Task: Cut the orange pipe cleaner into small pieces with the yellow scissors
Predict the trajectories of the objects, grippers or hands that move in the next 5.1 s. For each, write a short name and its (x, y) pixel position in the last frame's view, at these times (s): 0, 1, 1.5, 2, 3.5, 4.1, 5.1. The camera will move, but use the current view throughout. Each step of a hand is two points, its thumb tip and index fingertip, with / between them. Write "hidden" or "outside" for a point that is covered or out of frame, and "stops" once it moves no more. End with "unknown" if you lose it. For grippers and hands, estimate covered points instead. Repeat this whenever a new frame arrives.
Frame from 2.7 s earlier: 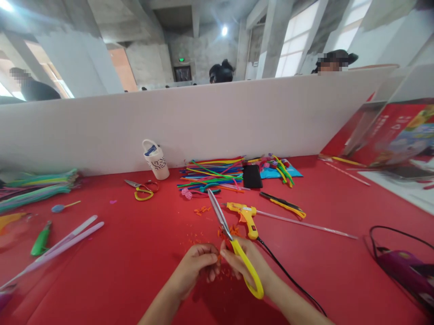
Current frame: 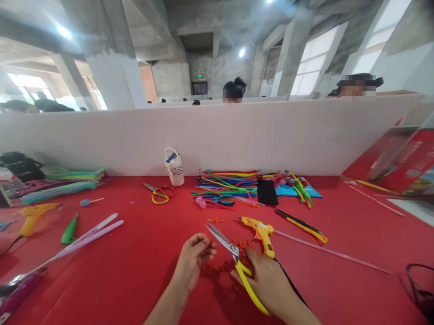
large yellow-handled scissors: (237, 261) (236, 273) (237, 275) (236, 273) (240, 259) (240, 265) (235, 276)
short orange pipe cleaner piece: (210, 242) (205, 239) (205, 239) (204, 237) (232, 261) (221, 251) (204, 235)
left hand: (210, 239)/(207, 241) (208, 241)/(207, 239) (207, 242)/(206, 241) (207, 240)/(206, 241) (229, 258)/(228, 264) (221, 251)/(218, 254) (208, 240)/(207, 240)
right hand: (236, 267)/(244, 263) (236, 277)/(244, 278) (236, 279)/(246, 281) (236, 278)/(246, 281) (238, 265)/(244, 270) (236, 272)/(248, 274) (233, 280)/(240, 278)

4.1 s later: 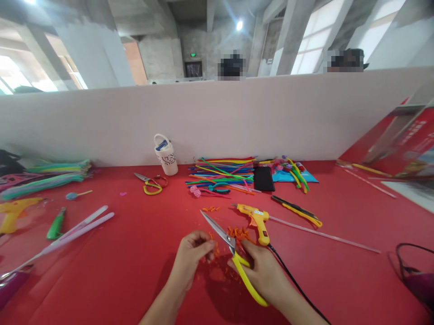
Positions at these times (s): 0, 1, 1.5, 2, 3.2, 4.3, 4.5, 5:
large yellow-handled scissors: (235, 255) (230, 264) (230, 264) (231, 262) (237, 255) (231, 263) stops
short orange pipe cleaner piece: (215, 242) (197, 227) (196, 227) (196, 226) (208, 236) (196, 230) stops
left hand: (215, 242)/(212, 245) (201, 232)/(200, 232) (200, 232)/(200, 233) (200, 232)/(200, 234) (210, 237)/(209, 241) (201, 236)/(201, 237) stops
right hand: (231, 262)/(243, 263) (228, 269)/(235, 267) (227, 268)/(235, 267) (229, 267)/(239, 268) (230, 264)/(241, 261) (229, 269)/(239, 270) stops

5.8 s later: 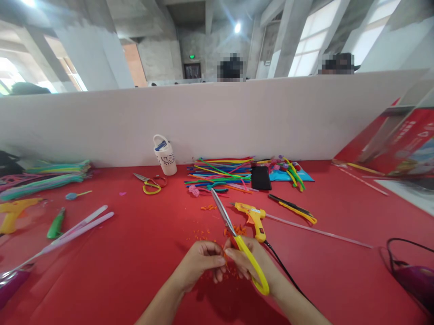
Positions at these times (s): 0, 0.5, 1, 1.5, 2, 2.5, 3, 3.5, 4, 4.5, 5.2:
large yellow-handled scissors: (237, 237) (232, 241) (231, 253) (228, 260) (226, 262) (226, 263) (227, 261) (228, 260) (229, 258) (227, 263) (227, 263)
short orange pipe cleaner piece: (224, 255) (225, 252) (200, 227) (198, 224) (194, 224) stops
left hand: (226, 260)/(225, 263) (225, 256)/(224, 257) (202, 230)/(201, 233) (200, 229)/(199, 234) (199, 229)/(198, 234) stops
right hand: (225, 248)/(227, 253) (227, 250)/(235, 253) (228, 261)/(236, 260) (225, 266)/(232, 266) (222, 266)/(231, 268) (221, 270)/(230, 272) (222, 268)/(232, 265) (224, 263)/(233, 265) (224, 264)/(235, 267) (221, 268)/(231, 266) (221, 268)/(232, 270)

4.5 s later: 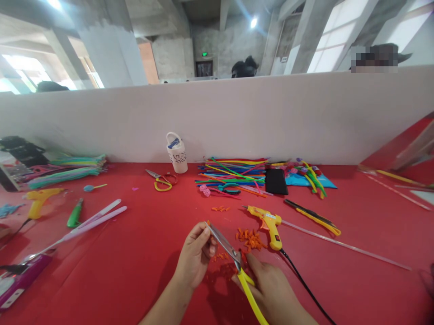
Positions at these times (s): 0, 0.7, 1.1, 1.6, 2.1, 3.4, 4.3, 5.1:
large yellow-handled scissors: (240, 268) (240, 269) (243, 265) (256, 246) (252, 254) (252, 253) (276, 227) (266, 233)
short orange pipe cleaner piece: (208, 224) (207, 224) (208, 225) (232, 252) (239, 262) (240, 255) hidden hidden
left hand: (210, 229)/(210, 235) (210, 229)/(210, 234) (209, 229)/(208, 234) (231, 254)/(231, 260) (238, 265)/(243, 268) (238, 254)/(240, 270) (212, 232)/(215, 230) (234, 208)/(233, 201)
right hand: (234, 273)/(244, 272) (234, 273)/(245, 277) (238, 270)/(251, 278) (241, 254)/(245, 261) (242, 259)/(246, 263) (241, 259)/(244, 262) (275, 235)/(275, 239) (274, 243)/(272, 242)

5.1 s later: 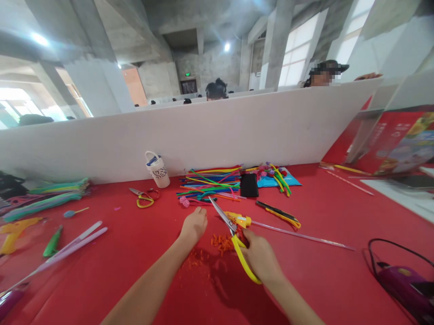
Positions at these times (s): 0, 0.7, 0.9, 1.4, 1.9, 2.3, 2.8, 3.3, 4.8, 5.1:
large yellow-handled scissors: (234, 236) (215, 263) (215, 267) (214, 272) (213, 273) (213, 272) (215, 270) (221, 244) (215, 266) (215, 267)
short orange pipe cleaner piece: (203, 213) (183, 233) (182, 236) (182, 237) (181, 238) (181, 237) (181, 236) (202, 256) (183, 235) (182, 235)
left hand: (209, 216)/(208, 210) (183, 239)/(182, 240) (184, 241)/(182, 240) (184, 242)/(184, 241) (183, 241)/(182, 241) (183, 241)/(183, 240) (184, 240)/(183, 241) (202, 258)/(202, 261) (186, 239)/(186, 243) (186, 239)/(185, 243)
right hand: (241, 244)/(239, 243) (212, 270)/(221, 266) (211, 274)/(220, 270) (210, 275)/(219, 273) (207, 277)/(218, 269) (207, 276)/(218, 270) (213, 273)/(223, 273) (207, 252)/(209, 257) (215, 269)/(224, 268) (214, 269)/(223, 270)

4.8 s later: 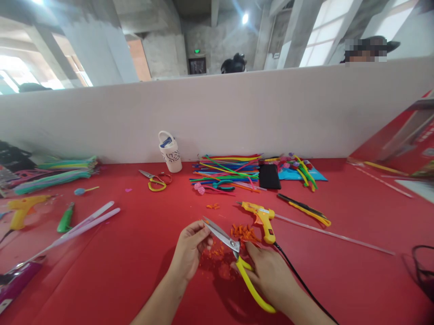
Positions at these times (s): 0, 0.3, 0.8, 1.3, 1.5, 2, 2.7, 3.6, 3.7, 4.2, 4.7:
large yellow-handled scissors: (238, 256) (238, 258) (239, 256) (248, 237) (248, 239) (248, 237) (242, 253) (234, 256) stops
short orange pipe cleaner piece: (206, 224) (206, 224) (205, 222) (233, 253) (234, 255) (237, 252) (212, 228) (203, 221) stops
left hand: (210, 228)/(209, 232) (210, 228)/(209, 232) (210, 227)/(208, 232) (234, 255)/(233, 256) (234, 257)/(235, 258) (222, 245)/(220, 253) (214, 232)/(211, 234) (207, 227)/(206, 229) stops
right hand: (238, 261)/(247, 260) (237, 260)/(247, 261) (239, 259)/(249, 262) (235, 247)/(235, 250) (234, 250)/(239, 255) (237, 249)/(243, 252) (237, 262)/(250, 260) (234, 259)/(241, 256) stops

